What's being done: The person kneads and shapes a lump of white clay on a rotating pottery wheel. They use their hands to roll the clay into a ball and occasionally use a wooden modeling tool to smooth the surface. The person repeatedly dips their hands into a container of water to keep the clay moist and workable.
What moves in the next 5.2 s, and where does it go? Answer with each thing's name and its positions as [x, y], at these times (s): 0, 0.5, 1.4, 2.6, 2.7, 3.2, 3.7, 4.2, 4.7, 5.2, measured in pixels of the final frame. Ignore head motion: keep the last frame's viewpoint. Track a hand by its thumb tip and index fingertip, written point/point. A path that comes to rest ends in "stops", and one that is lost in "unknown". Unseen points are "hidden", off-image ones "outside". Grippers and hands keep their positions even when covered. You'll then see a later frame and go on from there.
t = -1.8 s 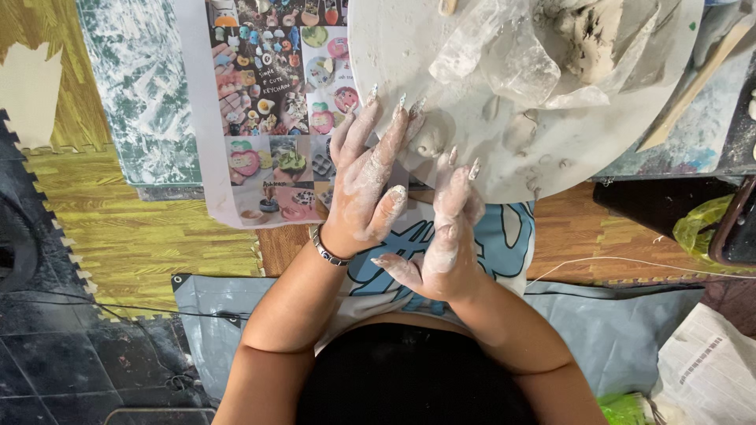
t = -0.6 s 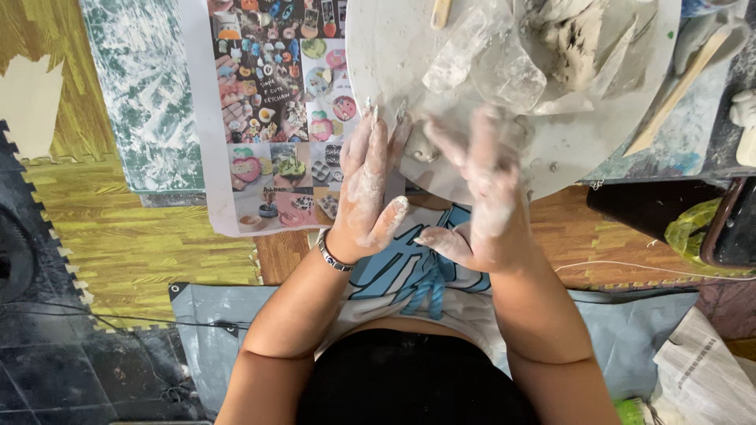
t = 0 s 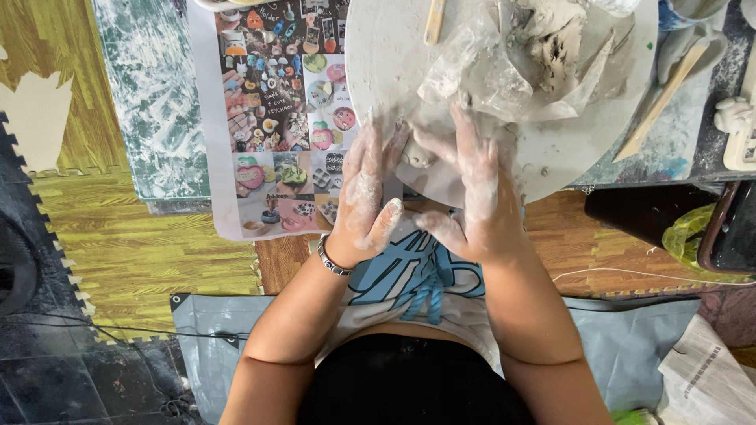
round white pottery wheel: [501, 80] [493, 83] [498, 86] [497, 84] [496, 84] [489, 78] [481, 109] stops
sculpted clay ball: [419, 151] [411, 152] [413, 133] stops
left hand: [397, 200]/[373, 130] [395, 196]/[345, 120] [395, 199]/[350, 119] [386, 201]/[360, 120] [384, 202]/[362, 122] [384, 212]/[364, 134] [405, 300]/[432, 214] [416, 345]/[448, 284] [413, 275]/[447, 259] [410, 267]/[444, 251]
right hand: [418, 219]/[491, 139] [410, 224]/[476, 144] [422, 200]/[502, 124] [403, 256]/[468, 193] [380, 259]/[428, 205] [387, 251]/[450, 171] [512, 249]/[607, 205] [604, 218]/[687, 193] [587, 267]/[670, 250] [649, 234]/[724, 198]

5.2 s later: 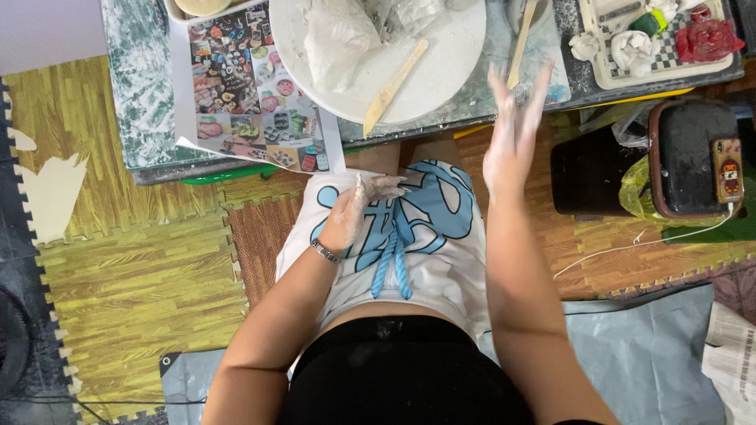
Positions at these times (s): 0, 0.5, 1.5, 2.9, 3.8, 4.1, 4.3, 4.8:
round white pottery wheel: [378, 45] [376, 52] [389, 57] [389, 63] [388, 67] [387, 66] stops
sculpted clay ball: [322, 44] [322, 44] [322, 44] [322, 44] [322, 44] [447, 60] [445, 61] [440, 65]
left hand: [359, 181]/[394, 182] [353, 183]/[391, 182] [336, 112]/[296, 71] [408, 162]/[371, 105] [415, 169]/[383, 111] [413, 166]/[379, 108] [412, 166]/[378, 107] [409, 164]/[369, 104]
right hand: [511, 96]/[548, 59] [443, 111]/[490, 59] [437, 142]/[458, 88] [446, 115]/[492, 72] [440, 76]/[508, 19] [434, 76]/[483, 18] [431, 74]/[490, 13] [433, 71]/[497, 5]

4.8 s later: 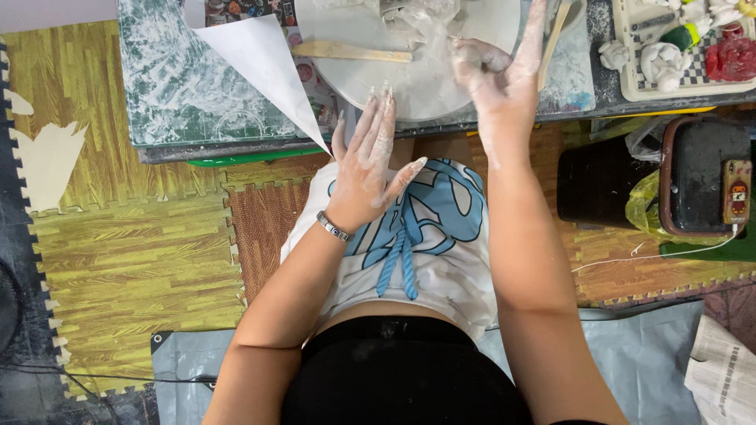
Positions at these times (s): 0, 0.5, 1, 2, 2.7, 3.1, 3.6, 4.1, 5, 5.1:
round white pottery wheel: [408, 47] [410, 18] stops
sculpted clay ball: [468, 61] [467, 78] [414, 82] [471, 30] stops
small clay lump: [459, 36] [459, 36] [459, 36] [459, 36] [474, 30] [488, 34] [395, 99] [364, 108] [385, 133] [387, 133]
left hand: [423, 163]/[387, 97] [406, 146]/[371, 81] [428, 121]/[407, 48] [382, 107]/[355, 52] [376, 117]/[358, 60] [365, 104]/[353, 55] [367, 0]/outside [316, 7]/outside outside outside
right hand: [458, 66]/outside [509, 60]/[472, 17] [438, 67]/[435, 30] [462, 82]/outside [452, 37]/outside [473, 22]/outside [397, 84]/[390, 14] [364, 71]/[371, 14] [372, 90]/[359, 73] [378, 77]/[362, 59]

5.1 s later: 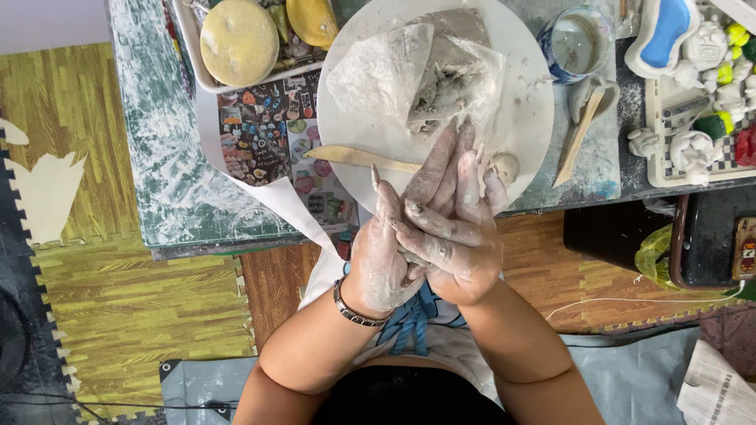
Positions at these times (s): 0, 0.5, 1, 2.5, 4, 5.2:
small clay lump: [410, 250] [419, 231] [439, 220] hidden hidden hidden
left hand: [368, 168]/[445, 125] [372, 171]/[433, 121] [408, 147]/[459, 130] [313, 193]/[392, 180] [323, 168]/[365, 154] [299, 170]/[319, 136]
right hand: [412, 238]/[397, 228] [416, 212]/[405, 197] [438, 226]/[420, 178] outside unknown

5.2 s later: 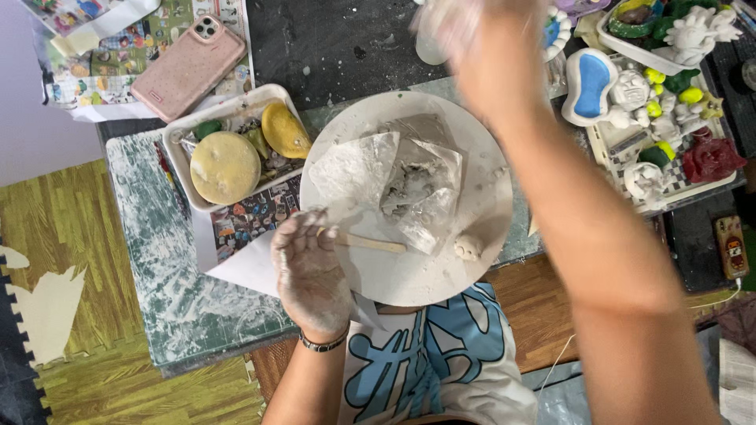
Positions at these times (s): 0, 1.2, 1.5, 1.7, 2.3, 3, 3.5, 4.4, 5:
small clay lump: hidden [448, 228] [354, 274] [358, 275] [371, 282] [385, 288] [396, 274] [414, 250] [414, 250]
wooden modeling knife: [360, 241] [360, 241] [360, 241] [360, 241] [360, 241] [360, 241] [360, 241] [315, 246] [437, 159]
plastic bag of clay: [396, 179] [396, 179] [396, 179] [396, 179] [396, 179] [396, 179] [396, 179] [396, 179] [401, 163]
left hand: [283, 263]/[297, 228] [269, 251]/[329, 220] [288, 261]/[338, 206] [375, 279]/[343, 220] [398, 315]/[358, 237] [324, 269]/[392, 231] [310, 287]/[376, 224] [269, 262]/[262, 261] [418, 220]/[376, 127]
right hand: outside [421, 214]/[424, 204] [361, 296]/[363, 232] [364, 327]/[329, 252] [378, 337]/[356, 272] [506, 315]/[433, 217] [377, 312]/[366, 276] [432, 259]/[432, 219] [556, 67]/[509, 146]

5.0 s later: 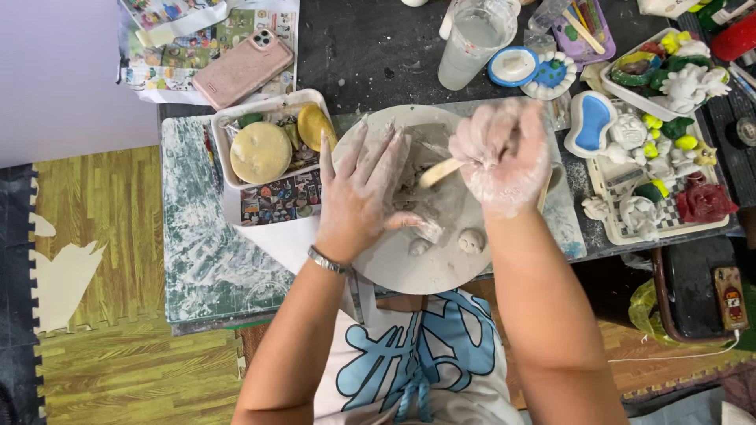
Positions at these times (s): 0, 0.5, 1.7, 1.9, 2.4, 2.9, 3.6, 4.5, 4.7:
wooden modeling knife: [444, 170] [399, 131] [408, 156] [404, 154] [399, 160] [403, 160] [426, 157] [439, 169] [438, 168]
left hand: [423, 225]/[395, 140] [414, 203]/[400, 144] [412, 198]/[401, 150] [412, 200]/[402, 150] [408, 194]/[401, 148] stops
right hand: [545, 98]/[505, 159] [477, 158]/[477, 201] [487, 124]/[484, 174] [490, 146]/[459, 131] [431, 197]/[445, 226] [436, 211]/[447, 213] [512, 125]/[509, 185] [511, 126]/[511, 173] [500, 126]/[499, 176]

